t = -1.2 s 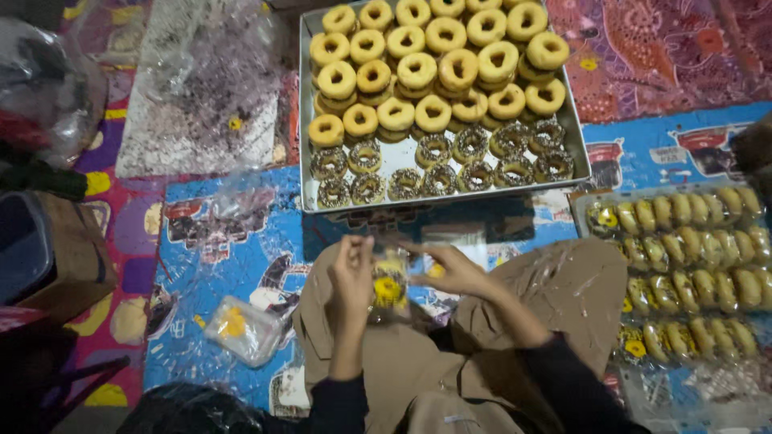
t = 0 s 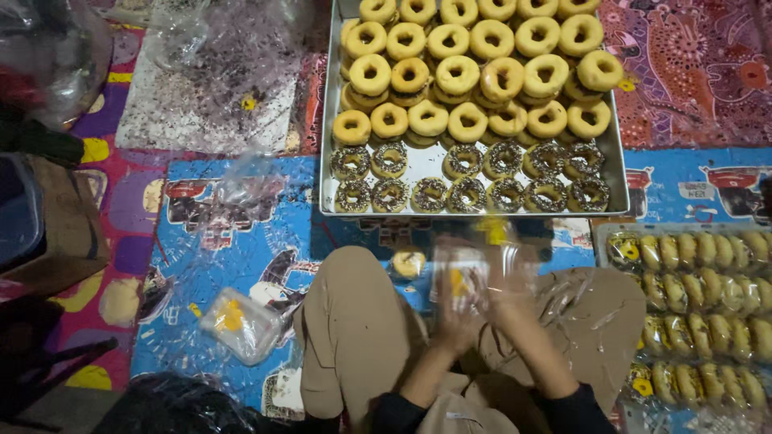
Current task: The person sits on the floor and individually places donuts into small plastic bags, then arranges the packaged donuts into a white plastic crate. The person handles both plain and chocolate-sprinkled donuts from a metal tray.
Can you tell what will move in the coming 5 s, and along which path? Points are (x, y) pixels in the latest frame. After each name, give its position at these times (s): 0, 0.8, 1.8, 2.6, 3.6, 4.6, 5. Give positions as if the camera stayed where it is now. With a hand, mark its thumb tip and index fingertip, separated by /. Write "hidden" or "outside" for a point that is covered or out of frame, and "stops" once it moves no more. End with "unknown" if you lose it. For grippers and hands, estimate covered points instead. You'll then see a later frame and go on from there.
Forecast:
donut in clear plastic bag: (409, 263) (409, 263) (409, 263) (409, 263) (392, 332) outside hidden
chocolate-sprinkled donut: (388, 159) (414, 263) (493, 319) (391, 298) (395, 352) outside hidden
small clear bag with yellow logo: (496, 245) (353, 247) (494, 336) (392, 304) (398, 352) outside hidden
left hand: (456, 286)/(446, 260) (334, 250)/(344, 225) (491, 350)/(492, 341) (378, 300)/(372, 308) (417, 362)/(360, 296) unknown
right hand: (460, 281)/(475, 248) (413, 275)/(448, 212) (495, 345)/(496, 330) (410, 298)/(412, 309) (396, 369)/(385, 299) outside outside

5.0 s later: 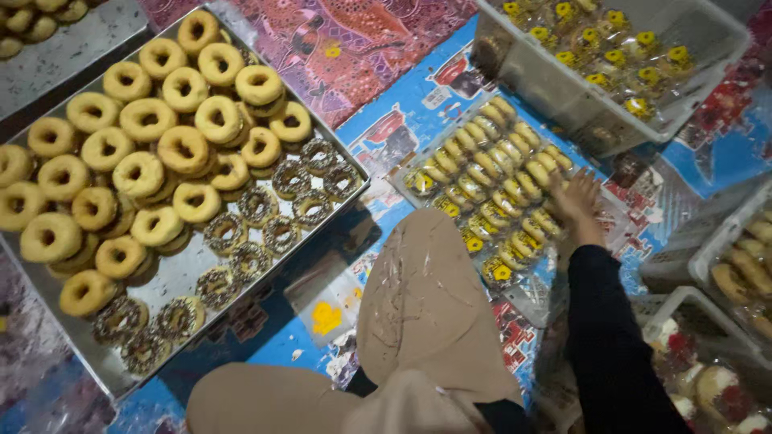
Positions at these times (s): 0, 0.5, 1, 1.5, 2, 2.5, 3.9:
chocolate-sprinkled donut: (119, 321) (119, 321) (119, 321) (119, 321) (119, 321) (190, 354) outside
small clear bag with yellow logo: hidden (310, 326) (280, 362) (266, 306) outside outside outside
right hand: (549, 180)/(573, 163) (312, 326)/(310, 318) (315, 356)/(301, 353) (269, 325)/(249, 297) (118, 362)/(104, 344) (125, 432)/(108, 373) (297, 361)/(280, 338)

